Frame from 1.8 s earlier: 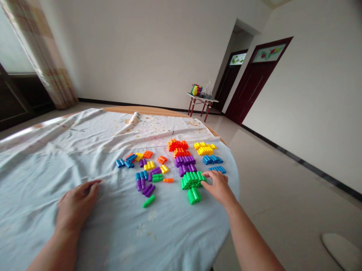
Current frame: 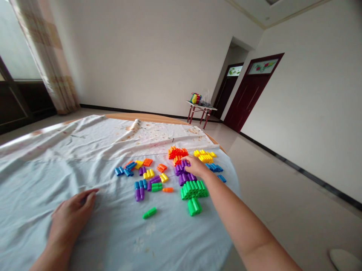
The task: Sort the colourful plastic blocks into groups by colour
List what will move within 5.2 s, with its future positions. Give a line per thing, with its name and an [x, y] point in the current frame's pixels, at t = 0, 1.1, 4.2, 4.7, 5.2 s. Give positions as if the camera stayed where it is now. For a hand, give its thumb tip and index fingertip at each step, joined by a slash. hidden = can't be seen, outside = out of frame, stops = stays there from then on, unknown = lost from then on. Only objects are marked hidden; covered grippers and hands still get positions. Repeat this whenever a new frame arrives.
blue three-peg block: [141, 184] [140, 185] [215, 178] stops
purple two-peg block: [140, 194] [140, 197] [146, 201] stops
right hand: [187, 167]/[180, 161] [141, 203]/[133, 197] [219, 180]/[212, 173] [220, 177]/[212, 171] [163, 186]/[154, 181]

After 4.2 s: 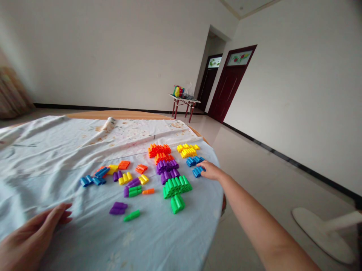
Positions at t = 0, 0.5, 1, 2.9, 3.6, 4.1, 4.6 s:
purple two-peg block: [119, 209] [119, 209] [119, 209] [119, 209] [119, 209] [119, 209] [122, 215]
blue plastic block: [87, 181] [87, 181] [87, 181] [105, 235] [205, 167] [204, 169] [202, 171]
right hand: [202, 172]/[195, 167] [203, 170]/[195, 165] [138, 191]/[127, 188] [101, 252]/[98, 225] [208, 171]/[201, 164] [193, 166]/[186, 162] [123, 223]/[120, 211]

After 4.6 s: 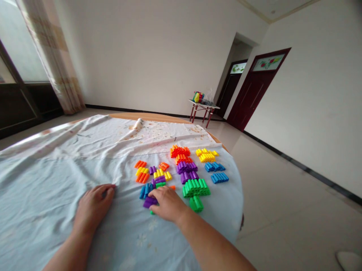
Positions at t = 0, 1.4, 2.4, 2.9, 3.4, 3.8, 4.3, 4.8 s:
purple two-peg block: [150, 202] [191, 162] [191, 165] hidden hidden hidden hidden hidden
purple plastic block: [159, 180] [159, 180] [158, 184] [156, 185] [158, 183] [176, 167] [195, 163] [194, 163]
right hand: [150, 208]/[148, 198] [193, 167]/[187, 158] [157, 190]/[152, 184] [161, 184]/[155, 181] [157, 186]/[153, 183] [176, 165]/[175, 160] [197, 160]/[196, 159] [196, 161]/[194, 161]

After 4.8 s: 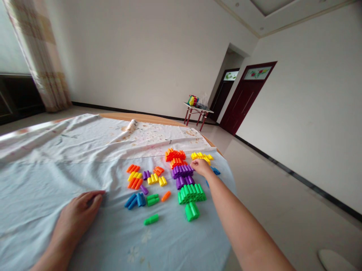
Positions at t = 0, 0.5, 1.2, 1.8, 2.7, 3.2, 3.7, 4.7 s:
orange plastic block: [135, 183] [135, 183] [135, 183] [135, 183] [133, 184] [123, 195] [134, 188] [137, 209]
yellow plastic block: [135, 176] [135, 176] [135, 176] [135, 176] [132, 178] [115, 191] [120, 200] [114, 198]
left hand: [102, 196]/[104, 195] [102, 196]/[105, 194] [103, 196]/[105, 194] [103, 196]/[106, 194] [103, 196]/[106, 194] [116, 200]/[119, 183] [122, 203]/[121, 201] [107, 197]/[108, 192]
right hand: [191, 166]/[190, 166] [193, 165]/[191, 166] [191, 160]/[188, 159] [143, 178]/[147, 175] [130, 190]/[135, 183] [120, 205]/[118, 194] [135, 190]/[132, 186] [139, 216]/[136, 202]

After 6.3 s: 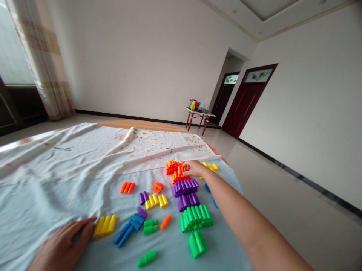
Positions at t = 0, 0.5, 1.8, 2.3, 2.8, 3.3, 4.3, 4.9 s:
small orange plastic block: [158, 187] [158, 187] hidden [155, 192] [182, 161] [180, 162] hidden hidden
orange three-peg block: [128, 187] [128, 187] [128, 187] [128, 187] [128, 187] [128, 187] hidden [124, 202]
right hand: [185, 176]/[181, 169] [182, 174]/[179, 166] [155, 188]/[154, 184] [157, 191]/[156, 190] [183, 160]/[182, 158] [180, 162]/[180, 162] unknown

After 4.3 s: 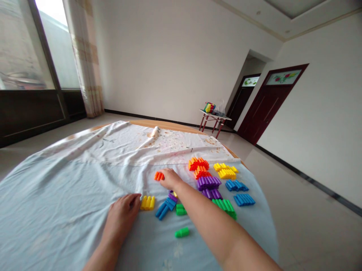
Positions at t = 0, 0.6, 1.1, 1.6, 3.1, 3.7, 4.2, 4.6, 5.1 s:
orange three-peg block: hidden [159, 185] [163, 179] [204, 162] [205, 164] [205, 164] hidden hidden hidden
orange single-peg block: [193, 208] [193, 208] [193, 208] [193, 208] [192, 209] [189, 209] [216, 164] [209, 166] [208, 168]

